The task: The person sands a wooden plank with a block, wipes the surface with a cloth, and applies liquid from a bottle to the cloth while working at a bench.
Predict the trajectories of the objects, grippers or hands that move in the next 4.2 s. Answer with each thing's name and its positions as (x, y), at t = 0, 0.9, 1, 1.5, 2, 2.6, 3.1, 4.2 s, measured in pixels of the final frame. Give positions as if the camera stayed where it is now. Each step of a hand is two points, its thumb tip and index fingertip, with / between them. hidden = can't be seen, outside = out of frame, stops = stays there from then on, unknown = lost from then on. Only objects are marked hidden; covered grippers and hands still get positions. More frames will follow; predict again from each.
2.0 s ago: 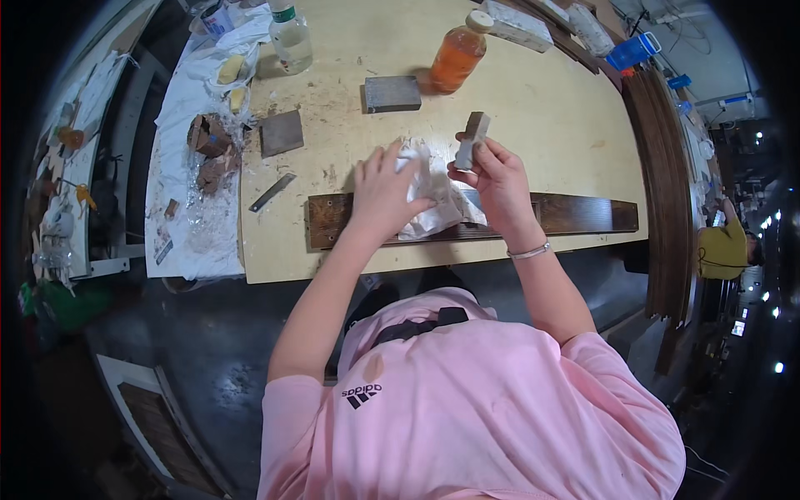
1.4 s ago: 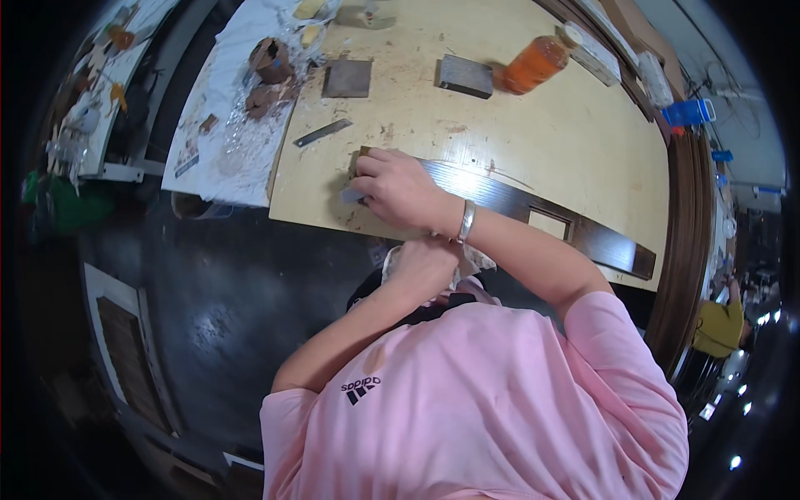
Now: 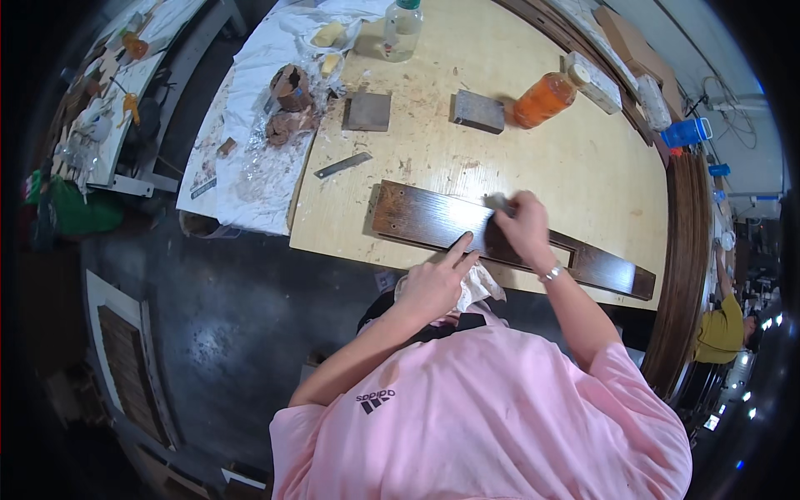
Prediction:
small gray sanding block: (498, 203) (586, 242) (542, 227) (561, 237) (615, 257) (656, 277) (645, 279) (645, 302)
stained white wiping cloth: (475, 286) (469, 270) (495, 254) (486, 253) (472, 248) (461, 242) (453, 241) (447, 235)
dark wooden plank with rectangular cutout: (515, 242) (537, 249) (530, 246) (550, 254) (574, 260) (565, 257) (559, 256) (556, 255)
left hand: (452, 281)/(471, 255) (470, 260)/(476, 223) (491, 253)/(498, 222) (489, 235)/(497, 211) (478, 229)/(486, 208) (468, 224)/(474, 204) (462, 220)/(466, 201) (456, 217)/(460, 196)
right hand: (499, 210)/(511, 210) (582, 243)/(588, 249) (543, 231)/(550, 233) (562, 246)/(566, 239) (622, 258)/(623, 258) (653, 278)/(652, 280) (645, 285)/(645, 283) (640, 302)/(641, 304)

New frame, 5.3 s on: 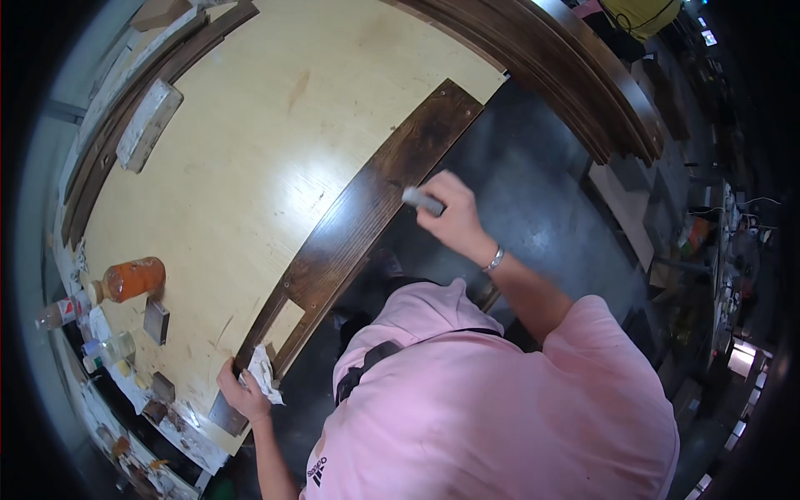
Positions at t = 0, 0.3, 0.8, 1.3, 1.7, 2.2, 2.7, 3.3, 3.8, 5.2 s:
small gray sanding block: (421, 200) (452, 146) (313, 334) (280, 359) (242, 425) (237, 433) (244, 398) (323, 304) (230, 326) (234, 322)
stained white wiping cloth: (264, 372) (262, 371) (241, 363) (176, 370) stops
dark wooden plank with rectangular cutout: (306, 291) (305, 290) (302, 286) (266, 342) (266, 341) (263, 349) (260, 356) (258, 360) (252, 367) (252, 367)
left hand: (242, 370)/(229, 359) (243, 371)/(232, 359) (216, 362)/(214, 360) (219, 396)/(217, 391) (218, 392)/(217, 388) (216, 393)/(215, 388) (215, 393)/(214, 388) (215, 394)/(214, 388) (210, 401)/(206, 396) (149, 416)/(151, 416)
right hand: (424, 198)/(425, 186) (449, 154)/(452, 142) (320, 336)/(315, 330) (286, 365)/(285, 363) (249, 425)/(244, 427) (250, 435)/(244, 438) (262, 397)/(258, 397) (322, 312)/(327, 303) (233, 333)/(233, 323) (237, 326)/(237, 320)

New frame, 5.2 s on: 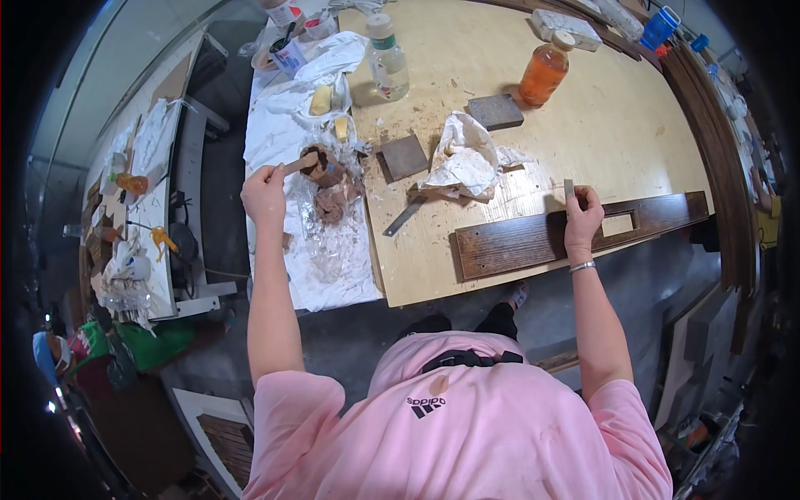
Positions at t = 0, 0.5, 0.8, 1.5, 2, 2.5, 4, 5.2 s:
clear bottle with green label: (388, 62) (388, 62) (388, 62) (388, 62) (390, 58) (297, 142) (272, 181) (272, 192)
left hand: (282, 166)/(279, 172) (279, 167)/(283, 174) (277, 167)/(281, 172) (285, 166)/(271, 160) (410, 70)/(385, 56) (305, 178)/(280, 141) (258, 210)/(247, 174) (257, 220)/(246, 184)

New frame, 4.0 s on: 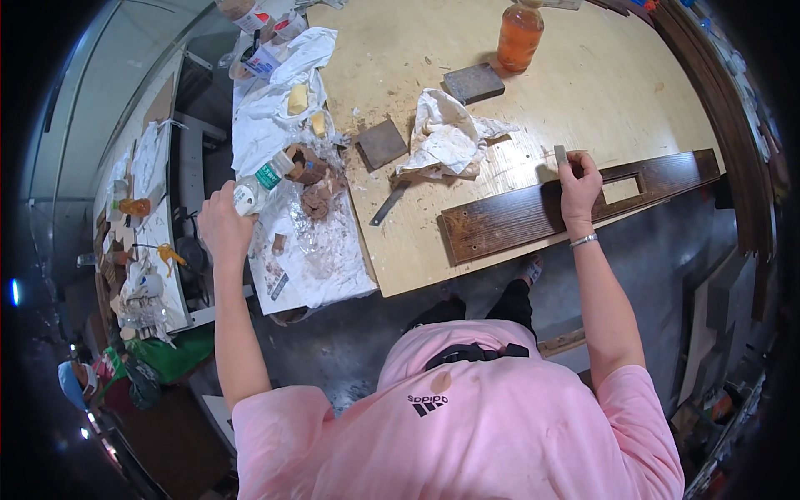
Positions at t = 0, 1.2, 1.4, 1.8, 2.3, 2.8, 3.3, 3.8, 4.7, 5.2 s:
clear bottle with green label: (255, 187) (257, 197) (257, 197) (256, 197) (250, 152) (335, 40) (348, 41) stops
left hand: (249, 216)/(232, 184) (248, 226)/(233, 193) (248, 228)/(232, 196) (247, 229)/(232, 198) (266, 175)/(249, 151) (352, 46)/(332, 33) (282, 116)/(271, 109) (269, 182)/(269, 186) (277, 167)/(274, 168) (275, 161)/(272, 161)

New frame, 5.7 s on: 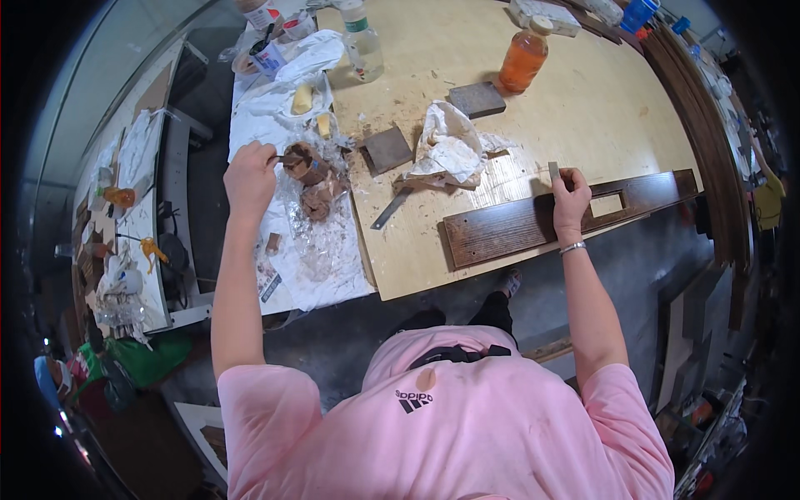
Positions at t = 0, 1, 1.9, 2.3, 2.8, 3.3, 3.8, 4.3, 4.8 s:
small gray sanding block: (554, 171) (554, 172) (493, 255) (557, 239) (612, 212) (692, 199) (668, 180) (631, 169) (631, 168)
stained white wiping cloth: (449, 147) (449, 147) (449, 147) (449, 147) (449, 147) (449, 147) (449, 147) (417, 170) (548, 224)
paste-coated stirring spatula: (286, 159) (286, 164) (305, 164) (305, 164) hidden hidden hidden hidden hidden
left hand: (277, 158)/(273, 157) (266, 177)/(270, 181) (440, 190)/(444, 183) (493, 196)/(496, 189) (555, 198)/(553, 186) (542, 202)/(542, 189) (531, 185)/(532, 171) (444, 181)/(427, 174) (568, 239)/(582, 213)
right hand: (554, 178)/(557, 174) (555, 174)/(557, 172) (498, 268)/(503, 261) (550, 246)/(557, 243) (619, 223)/(624, 218) (687, 199)/(690, 199) (671, 177)/(669, 174) (632, 171)/(630, 167) (633, 170)/(631, 167)

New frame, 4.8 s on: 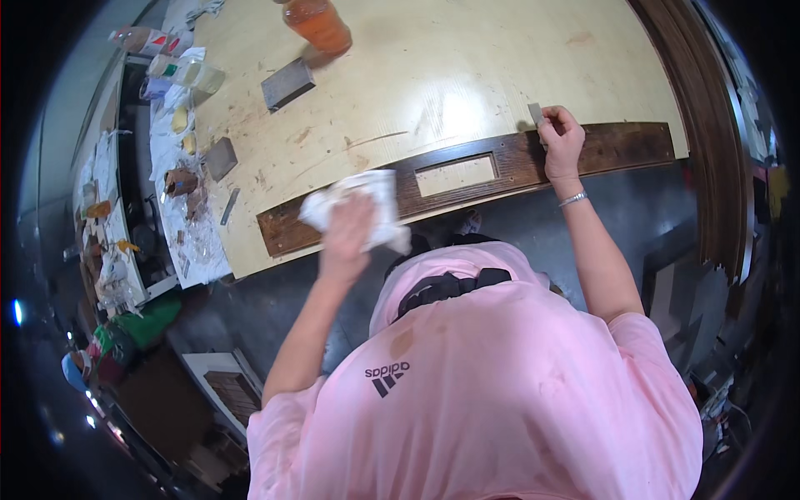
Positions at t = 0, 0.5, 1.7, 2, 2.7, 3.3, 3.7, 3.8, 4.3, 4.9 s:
stained white wiping cloth: (358, 207) (406, 187) (395, 170) (394, 169) (354, 169) (332, 116) stops
thin dark metal blade: (230, 206) (230, 206) (230, 206) (230, 206) (230, 206) (230, 206) (233, 197) (239, 184) (421, 194) (427, 198)
left hand: (385, 223)/(398, 194) (413, 225)/(428, 205) (422, 195)/(417, 185) (422, 194)/(417, 184) (358, 179)/(364, 161) (233, 201)/(229, 197) (238, 201)/(232, 198) (257, 192)/(253, 185) (407, 197)/(416, 192) (401, 197)/(410, 190)

